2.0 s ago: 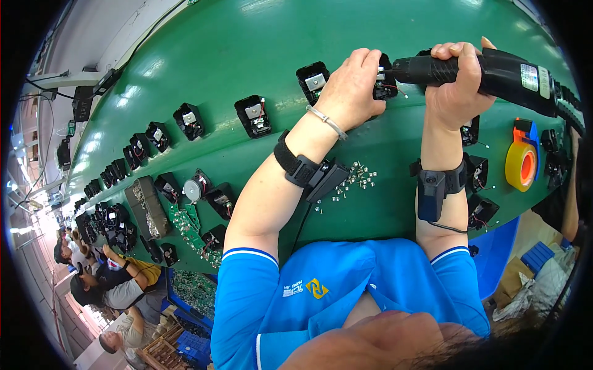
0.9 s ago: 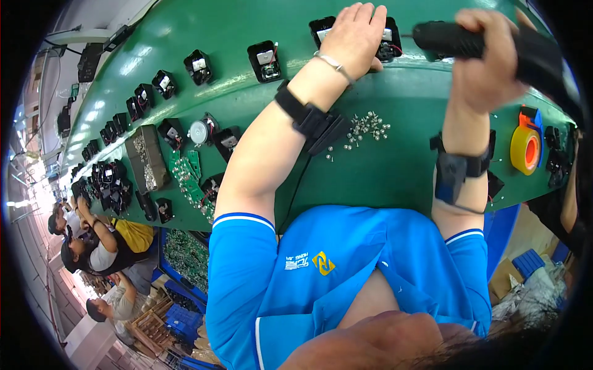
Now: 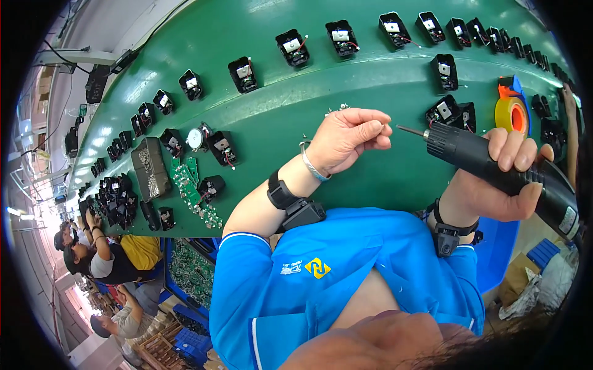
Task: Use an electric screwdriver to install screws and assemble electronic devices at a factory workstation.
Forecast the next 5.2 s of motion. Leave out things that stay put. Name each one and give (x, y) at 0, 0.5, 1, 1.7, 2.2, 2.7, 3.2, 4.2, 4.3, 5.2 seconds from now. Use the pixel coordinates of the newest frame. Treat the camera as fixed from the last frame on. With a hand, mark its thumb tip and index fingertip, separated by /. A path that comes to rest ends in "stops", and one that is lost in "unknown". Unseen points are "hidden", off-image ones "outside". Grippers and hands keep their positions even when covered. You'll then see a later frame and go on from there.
black electric screwdriver: (505, 171) (496, 169) (482, 171) (469, 170) (459, 154) (485, 166) (479, 168) (459, 166) (459, 164) (445, 167)
black plastic device housing: (222, 148) (222, 148) (222, 148) (274, 136) (344, 139) (374, 155) stops
small silver screw: (389, 124) (387, 127) (381, 128) (360, 136) (352, 138) (388, 133) (385, 139) (372, 149) (372, 149) hidden
left hand: (377, 125)/(385, 117) (377, 120)/(387, 125) (337, 141)/(318, 99) (287, 159)/(261, 114) (352, 164)/(338, 107) (368, 182)/(381, 135) (368, 148)/(375, 137) (370, 173)/(376, 125) stops
right hand: (537, 199)/(550, 146) (524, 200)/(539, 143) (523, 210)/(540, 159) (505, 191)/(517, 135) (499, 180)/(505, 118) (526, 200)/(534, 146) (520, 200)/(531, 144) (479, 173)/(491, 127) (477, 174)/(484, 130) (456, 187)/(475, 133)

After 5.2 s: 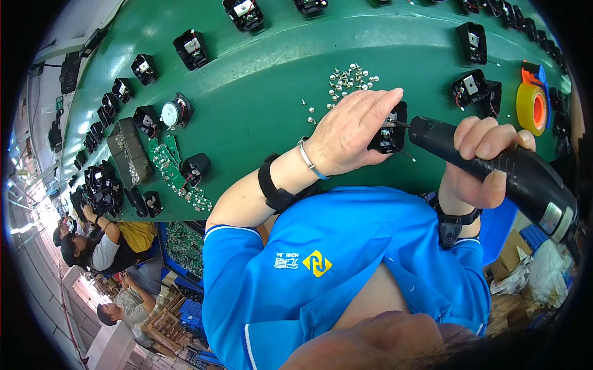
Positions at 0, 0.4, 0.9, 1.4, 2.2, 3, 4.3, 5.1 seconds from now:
black electric screwdriver: (491, 165) (486, 169) (487, 194) (533, 201) (516, 175) (523, 136) (506, 24) outside
black plastic device housing: (390, 128) (388, 129) (387, 139) (198, 18) (180, 37) stops
small silver screw: hidden hidden hidden hidden hidden (333, 83) (368, 34) outside
left hand: (383, 148)/(401, 92) (382, 144)/(404, 91) (379, 151)/(407, 105) (218, 35)/outside (320, 133)/(319, 124) (327, 96)/(331, 84) (358, 17)/(368, 26) (355, 6)/outside
right hand: (501, 193)/(528, 131) (466, 192)/(515, 138) (464, 210)/(505, 146) (552, 238)/(574, 187) (541, 206)/(556, 147) (552, 152)/(555, 94) unknown

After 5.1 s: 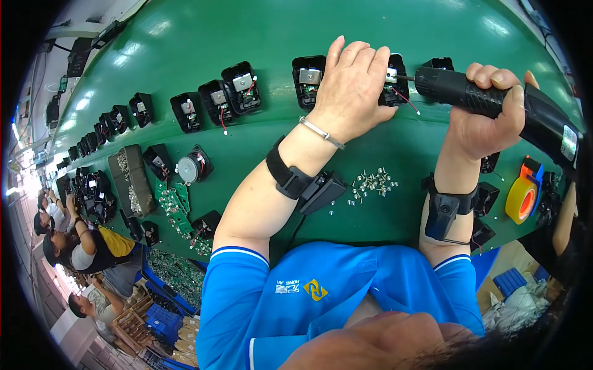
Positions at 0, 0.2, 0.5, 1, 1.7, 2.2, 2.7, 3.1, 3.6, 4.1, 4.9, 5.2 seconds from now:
black electric screwdriver: (498, 100) (495, 99) (491, 96) (483, 94) (476, 80) (509, 222) (525, 218) (525, 219) (528, 211) (527, 125) (506, 103) (500, 99)
small silver screw: hidden hidden hidden hidden hidden hidden (441, 153) (433, 156) (438, 158) (437, 82) (417, 75) hidden
left hand: (390, 102)/(389, 52) (387, 102)/(389, 53) (385, 102)/(389, 55) (379, 101)/(385, 54) (370, 99)/(374, 52) (395, 191)/(397, 184) (423, 151)/(429, 131) (426, 148)/(430, 132) (433, 151)/(437, 138) (412, 99)/(414, 49) (406, 102)/(410, 60) (404, 101)/(407, 59)
right hand: (518, 96)/(526, 71) (512, 91)/(519, 66) (506, 86)/(516, 62) (491, 83)/(505, 55) (449, 57)/(471, 35) (521, 234)/(547, 198) (548, 261)/(568, 218) (546, 262)/(565, 216) (551, 250)/(571, 200) (543, 125)/(552, 105) (513, 91)/(526, 74) (507, 87)/(521, 69)

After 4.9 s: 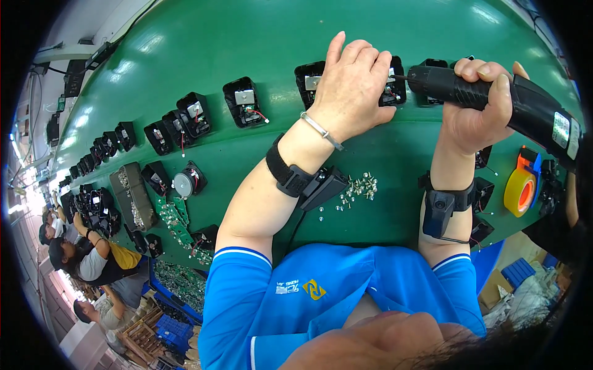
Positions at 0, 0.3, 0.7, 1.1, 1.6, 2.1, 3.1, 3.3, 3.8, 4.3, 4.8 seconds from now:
black electric screwdriver: (494, 95) (486, 91) (478, 86) (485, 100) (510, 232) (525, 219) (528, 144) (519, 120) (507, 106) (501, 103) (494, 100)
small silver screw: hidden hidden hidden hidden hidden (432, 158) (443, 93) (431, 81) (419, 80) hidden hidden
left hand: (389, 103)/(388, 58) (386, 102)/(385, 58) (380, 101)/(382, 61) (375, 96)/(379, 56) (376, 200)/(372, 199) (417, 153)/(424, 133) (414, 107)/(420, 53) (414, 102)/(415, 57) (409, 104)/(416, 61) (407, 105)/(412, 64) (401, 104)/(409, 65)
right hand: (500, 82)/(515, 60) (493, 78)/(508, 56) (464, 69)/(486, 46) (493, 86)/(501, 59) (524, 253)/(550, 210) (552, 259)/(570, 213) (556, 158)/(564, 132) (539, 116)/(548, 101) (520, 93)/(531, 80) (512, 90)/(526, 75) (497, 86)/(516, 67)

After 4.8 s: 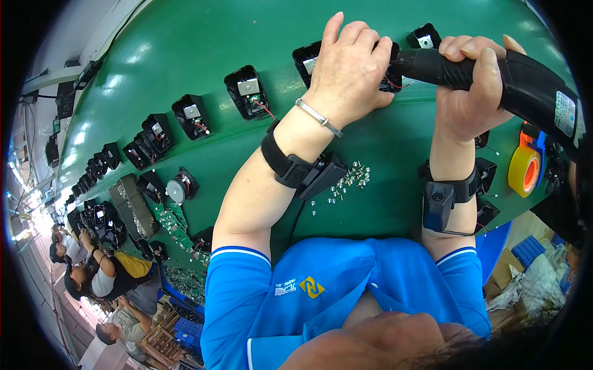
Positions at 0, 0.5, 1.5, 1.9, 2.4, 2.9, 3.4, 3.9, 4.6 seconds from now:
black electric screwdriver: (486, 76) (484, 73) (520, 221) (526, 217) (527, 217) (531, 210) (539, 142) (512, 105) (495, 87)
black plastic device housing: (424, 39) (424, 39) (424, 39) (424, 39) (424, 39) (424, 39) (407, 42) (397, 71) (391, 72)
small silver screw: hidden hidden (399, 153) (414, 153) (422, 157) (425, 156) (448, 84) (409, 71) hidden
left hand: (385, 87)/(388, 45) (387, 92)/(395, 42) (387, 154)/(392, 145) (406, 154)/(409, 145) (420, 150)/(418, 157) (431, 145)/(426, 160) (422, 75)/(406, 26) (397, 92)/(403, 47) (388, 94)/(393, 47)
right hand: (488, 59)/(508, 36) (494, 61)/(495, 41) (546, 250)/(567, 203) (552, 262)/(572, 207) (552, 263)/(577, 207) unknown

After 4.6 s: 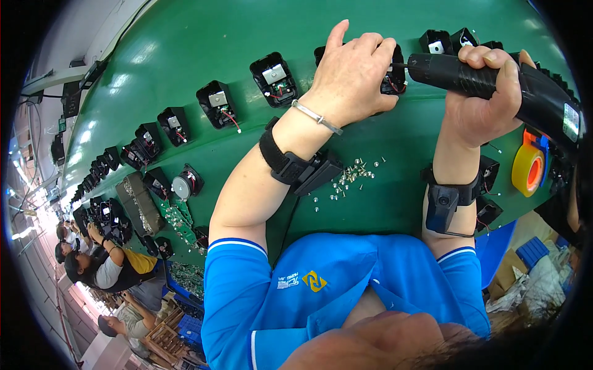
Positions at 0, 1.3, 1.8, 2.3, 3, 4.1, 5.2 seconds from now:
black electric screwdriver: (494, 83) (475, 78) (516, 206) (530, 218) (538, 200) (509, 92) (493, 82)
black plastic device housing: (391, 70) (371, 71) (324, 71) stops
small silver screw: hidden hidden hidden (424, 152) (441, 137) (415, 68) hidden
left hand: (388, 92)/(392, 45) (371, 92)/(373, 46) (382, 163)/(382, 158) (414, 142)/(417, 141) (434, 124)/(432, 109) (405, 92)/(413, 48) (395, 92)/(400, 53)
right hand: (508, 70)/(521, 50) (484, 66)/(488, 37) (534, 219)/(558, 182) unknown

